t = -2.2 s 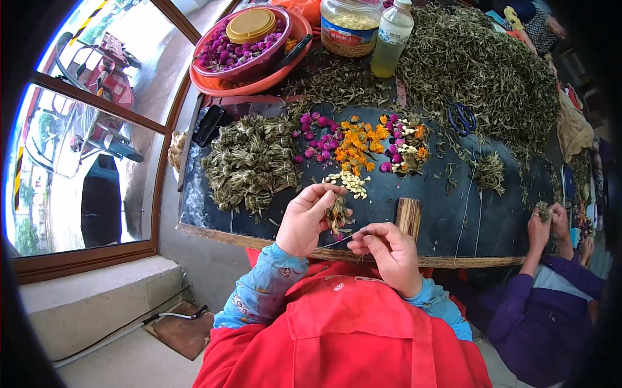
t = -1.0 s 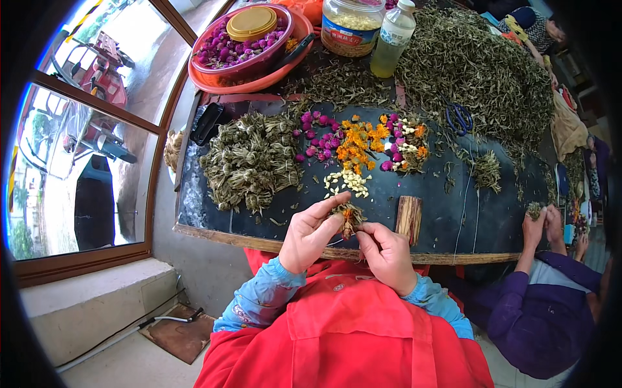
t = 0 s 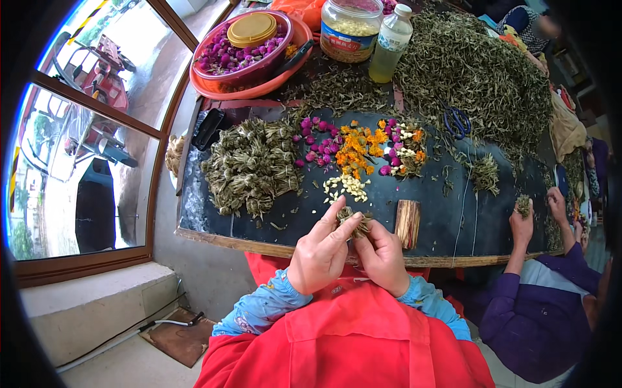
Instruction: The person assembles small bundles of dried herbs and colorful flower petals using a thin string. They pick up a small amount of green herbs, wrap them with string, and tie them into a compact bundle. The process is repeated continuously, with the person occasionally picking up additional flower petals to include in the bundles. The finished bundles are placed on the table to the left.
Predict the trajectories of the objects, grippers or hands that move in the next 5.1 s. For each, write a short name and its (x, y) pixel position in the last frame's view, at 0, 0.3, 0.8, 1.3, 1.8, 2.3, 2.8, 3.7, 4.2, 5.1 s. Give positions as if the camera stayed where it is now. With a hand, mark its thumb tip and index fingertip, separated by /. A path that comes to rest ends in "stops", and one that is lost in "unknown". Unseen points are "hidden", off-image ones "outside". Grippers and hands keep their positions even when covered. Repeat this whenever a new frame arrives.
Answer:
herb bundle with strung flowers: (354, 222) (355, 221) (357, 224) (357, 227) (357, 230) (357, 228) (333, 228) (301, 204) (324, 201) (306, 176)
needle with white thread: hidden hidden hidden hidden hidden hidden (360, 241) (324, 143) (329, 139) (334, 202)
left hand: (339, 238)/(359, 214) (340, 240)/(360, 215) (337, 241)/(360, 218) (338, 242)/(362, 222) (340, 245)/(364, 226) (340, 252)/(363, 236) (333, 236)/(344, 221) (285, 185)/(309, 159) (313, 193)/(333, 170) (277, 161)/(310, 150)
right hand: (356, 235)/(356, 236) (359, 234)/(358, 235) (360, 241)/(355, 235) (359, 239)/(358, 241) (361, 238)/(358, 236) (359, 241)/(354, 237) (368, 226)/(368, 215) (338, 134)/(332, 130) (344, 133)/(334, 129) (319, 221)/(332, 196)

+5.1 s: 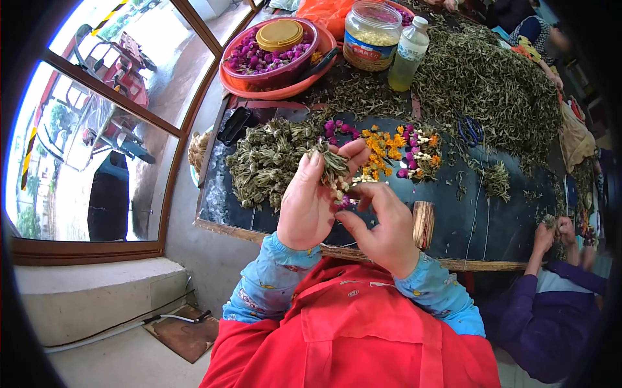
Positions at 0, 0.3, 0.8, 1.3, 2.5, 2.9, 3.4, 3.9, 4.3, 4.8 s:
herb bundle with strung flowers: (333, 170) (323, 165) (330, 186) (355, 222) (364, 224) (365, 227) (231, 174) (203, 189) (358, 236) (303, 186)
needle with white thread: (357, 197) (356, 210) (355, 236) (338, 201) (385, 223) (385, 223) (377, 245) (353, 254) (373, 252) (401, 248)
left hand: (307, 154)/(338, 146) (294, 150)/(324, 141) (318, 163)/(344, 174) (354, 209)/(363, 220) (375, 230)/(361, 228) (377, 227)/(372, 226) (222, 159)/(234, 165) (199, 181)/(211, 174) (363, 247)/(362, 224) (298, 175)/(311, 174)
right hand: (343, 214)/(356, 190) (362, 219)/(356, 222) (374, 200)/(358, 201) (394, 173)/(375, 168) (398, 222)/(401, 218) (413, 194)/(408, 193) (446, 298)/(450, 297) (444, 305)/(442, 304) (389, 236)/(382, 235) (455, 271)/(454, 270)

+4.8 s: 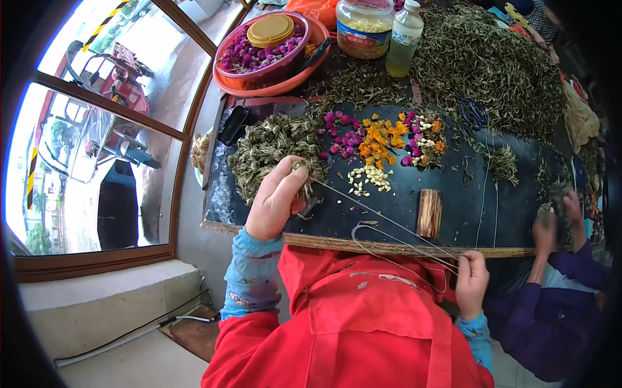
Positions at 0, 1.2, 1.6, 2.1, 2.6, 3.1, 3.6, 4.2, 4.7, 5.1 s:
herb bundle with strung flowers: (304, 181) (419, 204) (417, 202) (438, 149) (432, 148) stops
needle with white thread: (408, 238) (437, 203) (436, 205) (446, 202) (448, 238) (431, 239) (380, 212) (375, 223) (377, 225) (382, 223)
left hand: (298, 171)/(311, 168) (424, 192)/(427, 194) (422, 208)/(417, 194) (435, 157)/(435, 139) (240, 191)/(238, 186) (217, 207)/(215, 188) (340, 216)/(349, 204) (369, 225)/(376, 218) (374, 216)/(361, 217) (371, 227)/(378, 217)
right hand: (464, 258)/(463, 257) (443, 207)/(443, 209) (443, 205)/(443, 206) (452, 209)/(452, 209) (460, 218)/(457, 217) (437, 216)/(435, 214) (390, 218)/(390, 216) (374, 240)/(373, 235) (385, 230)/(386, 228) (386, 226)/(388, 223)

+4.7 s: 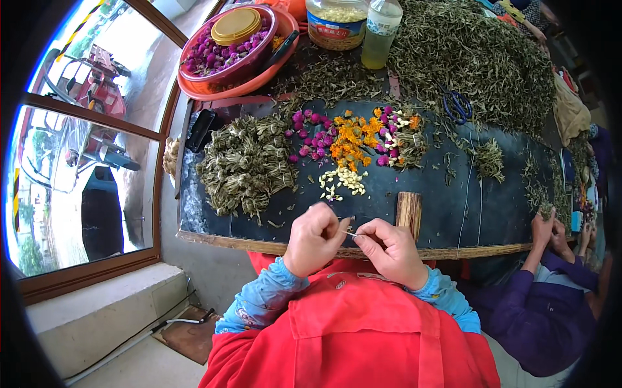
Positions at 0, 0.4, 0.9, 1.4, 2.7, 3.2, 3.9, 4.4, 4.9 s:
needle with white thread: (350, 234) (356, 231) (356, 214) (348, 235) (356, 228) (353, 228) (361, 237) (361, 241) (370, 232)
purple globe flower: hidden hidden hidden hidden (334, 186) (347, 210) (360, 227) (361, 232) (369, 233)
left hand: (347, 223)/(333, 225) (345, 235)/(351, 225) (317, 233)/(316, 203) (320, 234)/(327, 230) (332, 195)/(330, 179) (336, 214)/(342, 205) (351, 232)/(351, 227) (349, 234)/(350, 229) (361, 241)/(360, 231)
right hand: (358, 239)/(360, 237) (360, 234)/(362, 231) (370, 230)/(373, 227) (368, 243)/(368, 237) (372, 229)/(358, 219) (365, 240)/(356, 231) (365, 245)/(359, 233) (361, 246)/(356, 240) (372, 240)/(375, 228)

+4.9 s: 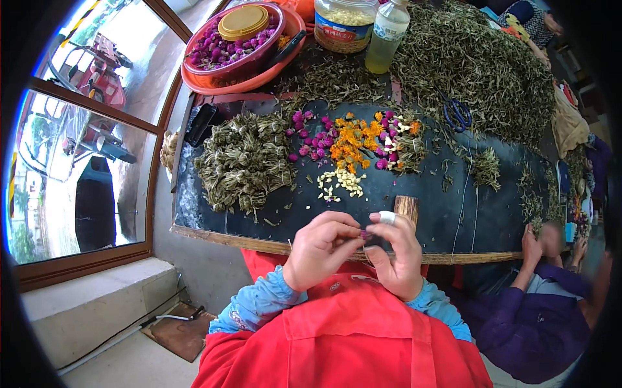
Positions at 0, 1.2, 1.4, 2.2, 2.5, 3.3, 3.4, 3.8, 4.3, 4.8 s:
needle with white thread: (367, 234) (379, 247) (377, 245) (357, 229) (348, 236) (356, 240) (359, 240) (356, 235) (355, 236) (374, 238)
purple globe flower: (365, 235) (362, 247) (363, 247) hidden hidden hidden hidden (357, 247) (358, 248) (362, 250)
small white flower bud: hidden hidden hidden hidden (336, 223) (352, 238) (354, 235) (350, 224) (346, 222) hidden
left hand: (358, 242)/(357, 232) (360, 193)/(358, 189) (350, 194)/(345, 191) (332, 212)/(337, 204) (330, 223)/(333, 217) (347, 236)/(350, 232) (350, 235)/(354, 232) (344, 224)/(345, 221) (342, 226)/(343, 220) (361, 237)/(364, 233)
right hand: (369, 241)/(373, 230) (396, 249)/(390, 245) (394, 245)/(388, 242) (363, 242)/(358, 234) (355, 249)/(353, 239) (357, 247)/(355, 239) (359, 244)/(355, 237) (363, 244)/(362, 234) (363, 246)/(359, 237) (371, 236)/(377, 225)

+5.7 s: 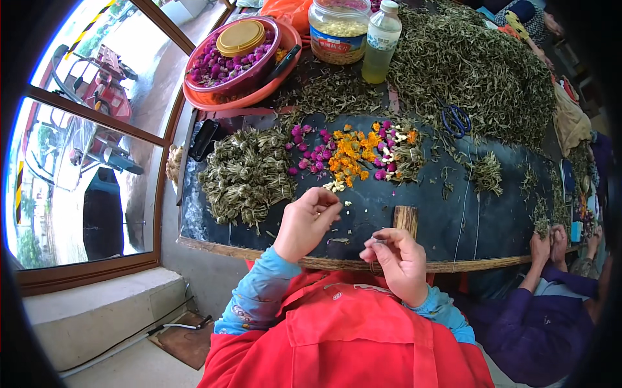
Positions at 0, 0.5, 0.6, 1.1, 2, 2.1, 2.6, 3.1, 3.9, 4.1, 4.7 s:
needle with white thread: (373, 241) (353, 239) (353, 239) (353, 242) (352, 241) (352, 241) (354, 239) (378, 250) (380, 250) (360, 250) (341, 263)
small white flower bud: hidden (339, 225) (338, 224) (342, 231) (343, 229) (340, 226) (349, 232) (359, 237) (376, 246) hidden hidden
small white flower bud: hidden hidden hidden hidden hidden hidden hidden hidden hidden (330, 219) (328, 249)
left hand: (335, 207)/(335, 202) (332, 226)/(335, 221) (331, 227)/(335, 221) (335, 233)/(337, 226) (338, 230)/(339, 226) (335, 228)/(336, 223) (348, 236)/(349, 232) (366, 254)/(365, 245) (331, 211)/(327, 208) (323, 215)/(322, 209) (320, 249)/(325, 245)
right hand: (376, 246)/(374, 235) (359, 250)/(357, 241) (359, 251)/(358, 242) (358, 252)/(356, 243) (357, 253)/(355, 243) (358, 253)/(356, 244) (357, 247)/(356, 241) (396, 254)/(399, 246) (387, 253)/(383, 248) (372, 246)/(369, 239) (350, 275)/(347, 265)

